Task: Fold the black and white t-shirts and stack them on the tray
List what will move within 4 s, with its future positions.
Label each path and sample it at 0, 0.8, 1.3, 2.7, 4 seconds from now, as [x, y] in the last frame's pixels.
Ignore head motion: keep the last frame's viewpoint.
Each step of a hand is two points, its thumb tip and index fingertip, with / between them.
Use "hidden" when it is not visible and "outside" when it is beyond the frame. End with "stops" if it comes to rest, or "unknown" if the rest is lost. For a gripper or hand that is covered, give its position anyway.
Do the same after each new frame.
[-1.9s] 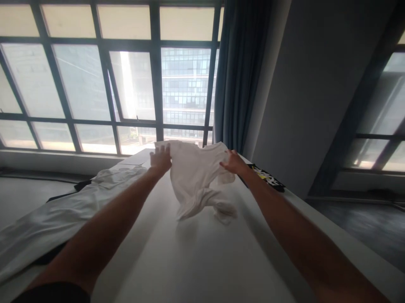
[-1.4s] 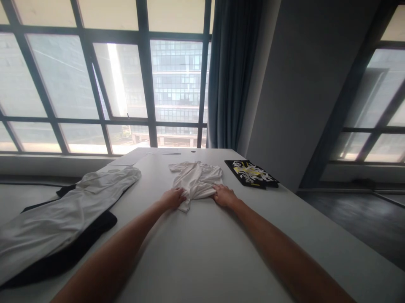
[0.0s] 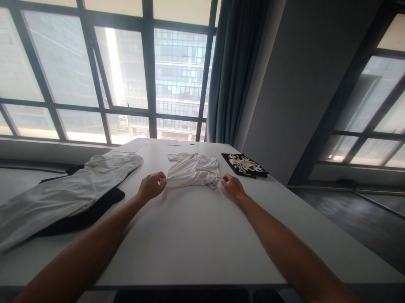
white t-shirt: [193, 171] [195, 170] [196, 173] [196, 200] [193, 202]
left hand: [164, 180]/[165, 181] [161, 175]/[162, 176] [166, 181]/[165, 183] [169, 199]/[168, 193] [167, 190]/[164, 182]
right hand: [221, 180]/[221, 181] [236, 171]/[235, 170] [241, 171]/[241, 172] [223, 191]/[228, 191] [221, 186]/[221, 181]

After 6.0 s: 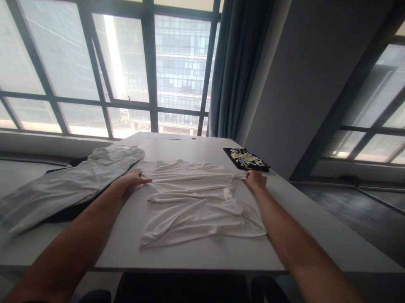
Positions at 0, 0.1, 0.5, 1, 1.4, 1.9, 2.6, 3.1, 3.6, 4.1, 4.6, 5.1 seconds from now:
white t-shirt: [195, 198] [195, 198] [194, 198] [190, 198] [189, 202] [188, 200] [192, 193] [188, 194] [189, 193] [195, 193] stops
left hand: [151, 180]/[143, 173] [150, 180]/[143, 173] [146, 173]/[144, 166] unknown
right hand: [247, 177]/[246, 176] [247, 177]/[246, 176] [223, 178]/[221, 176] [223, 176]/[222, 176] [204, 173]/[204, 170] [206, 167]/[206, 163] [209, 165]/[209, 164] [212, 163]/[213, 165] stops

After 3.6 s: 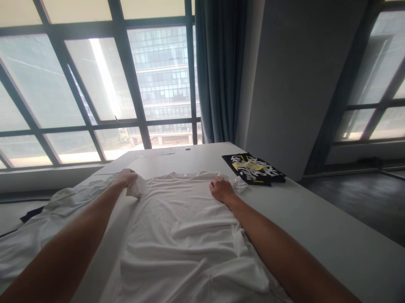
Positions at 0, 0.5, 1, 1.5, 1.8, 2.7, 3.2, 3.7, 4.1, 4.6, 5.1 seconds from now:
white t-shirt: [185, 231] [193, 232] [192, 232] [190, 230] [191, 228] [191, 230] [199, 231] [195, 229] [187, 231] [188, 229] [185, 229]
left hand: [138, 179]/[137, 177] [190, 175]/[186, 169] [182, 191]/[180, 183] [172, 179]/[172, 175] [166, 177]/[167, 178] [177, 186]/[177, 181] [173, 193]/[173, 186] [174, 194]/[174, 187] [173, 195]/[174, 187] [173, 195]/[180, 186] [172, 195]/[179, 184]
right hand: [211, 185]/[212, 186] [211, 185]/[212, 186] [211, 185]/[211, 186] [211, 185]/[212, 186] [212, 185]/[212, 186] [211, 185]/[212, 186] [231, 182]/[239, 178] [210, 166]/[212, 165] [185, 183]/[184, 177] [193, 185]/[192, 185] unknown

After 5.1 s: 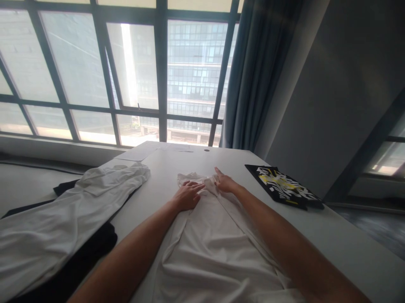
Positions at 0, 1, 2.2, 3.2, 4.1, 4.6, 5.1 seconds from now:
white t-shirt: [210, 236] [208, 234] [209, 237] [213, 228] [213, 230] [209, 230] [206, 228]
left hand: [199, 197]/[207, 186] [204, 175]/[204, 177] [215, 197]/[215, 191] [216, 197]/[216, 191] [216, 197]/[214, 188] [213, 192]/[208, 186] [201, 182]/[198, 177]

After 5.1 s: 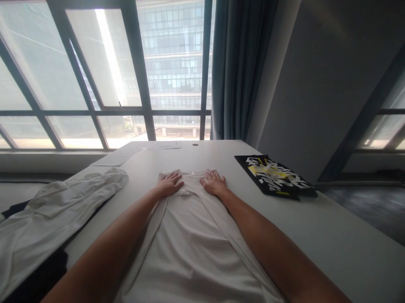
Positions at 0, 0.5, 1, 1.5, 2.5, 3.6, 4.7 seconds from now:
white t-shirt: [192, 232] [191, 237] [192, 232] [196, 224] [195, 239] [197, 259] [203, 251]
left hand: [184, 182]/[182, 176] [185, 188]/[184, 177] [191, 188]/[190, 179] [190, 175]/[189, 167] [141, 275]/[140, 254] [145, 295]/[168, 258] outside/[189, 295]
right hand: [201, 179]/[207, 173] [198, 188]/[202, 177] [192, 188]/[193, 181] [197, 177]/[200, 172] [251, 270]/[251, 243] [229, 289]/[220, 256] [254, 300]/[252, 267]

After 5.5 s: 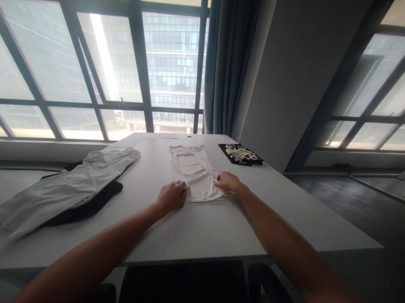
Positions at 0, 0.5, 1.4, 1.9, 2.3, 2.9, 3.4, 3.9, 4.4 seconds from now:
white t-shirt: [195, 174] [198, 176] [196, 177] [193, 178] [192, 177] [191, 192] [192, 191] stops
left hand: [185, 191]/[185, 191] [184, 201]/[183, 198] [181, 203]/[183, 202] [169, 199]/[178, 193] [173, 194]/[178, 195] [173, 183]/[167, 177] [166, 181]/[166, 171] [186, 193]/[184, 183] [162, 190]/[168, 178]
right hand: [216, 185]/[218, 183] [225, 174]/[226, 173] [221, 185]/[217, 182] [226, 193]/[214, 182] [216, 190]/[216, 189] [210, 179]/[213, 174] [214, 182]/[214, 171] [198, 186]/[198, 177] [220, 182]/[219, 174]

